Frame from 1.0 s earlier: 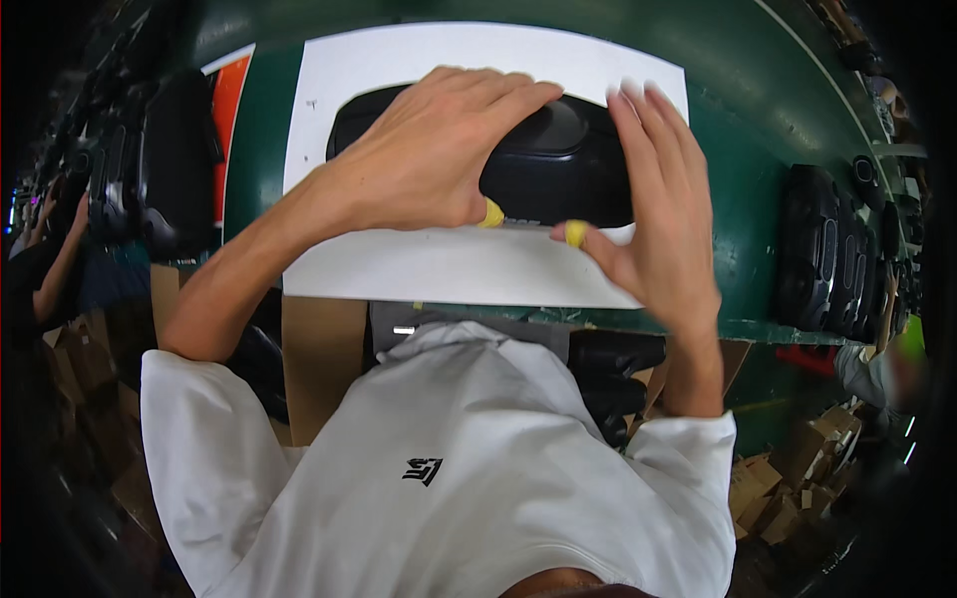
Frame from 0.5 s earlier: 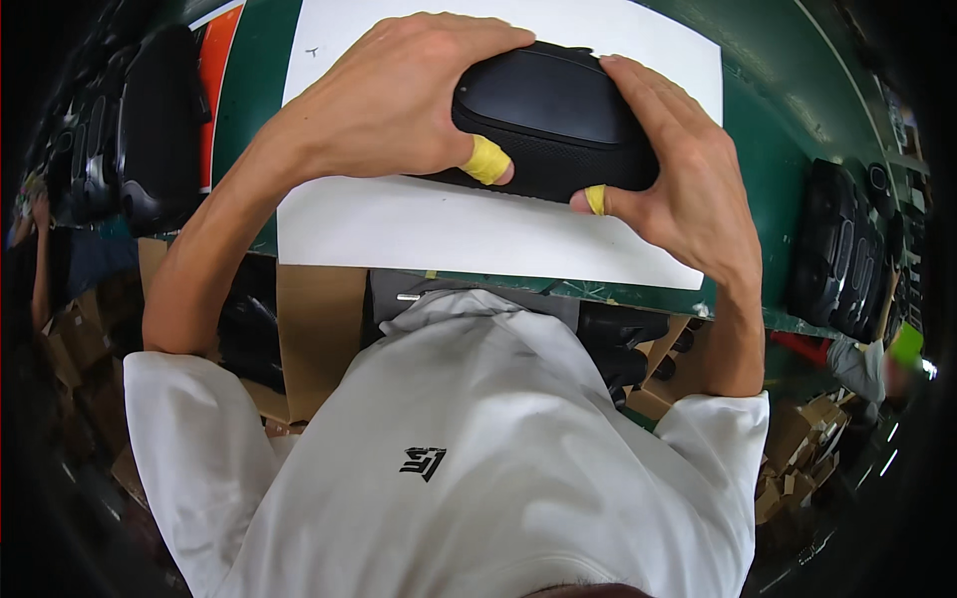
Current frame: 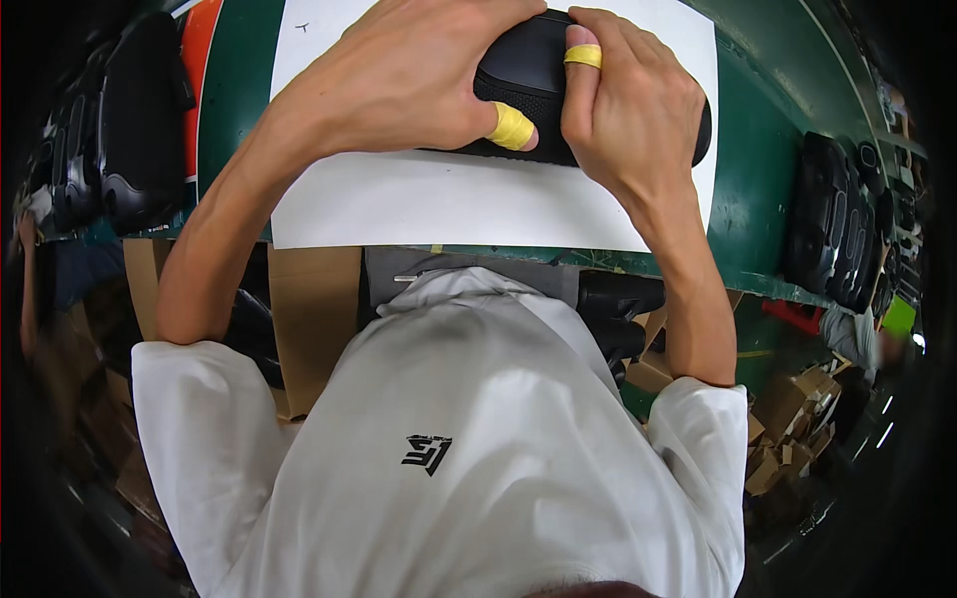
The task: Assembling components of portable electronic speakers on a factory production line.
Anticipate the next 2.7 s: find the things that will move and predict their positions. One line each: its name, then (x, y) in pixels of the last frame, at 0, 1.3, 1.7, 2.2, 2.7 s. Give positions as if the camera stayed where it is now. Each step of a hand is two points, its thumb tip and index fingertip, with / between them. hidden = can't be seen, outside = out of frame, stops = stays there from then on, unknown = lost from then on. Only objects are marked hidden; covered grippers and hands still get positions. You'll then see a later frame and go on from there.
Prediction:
black oblong portable speaker: (526, 90) (516, 104) (526, 93) (499, 93) (495, 90)
left hand: (501, 123)/(540, 11) (459, 19)/(447, 9) (468, 3)/outside (483, 124)/(516, 11) (434, 138)/(433, 8)
right hand: (565, 37)/(581, 26) (650, 53)/(639, 71) (609, 85)/(632, 46) (560, 145)/(590, 23) (515, 51)/(555, 9)

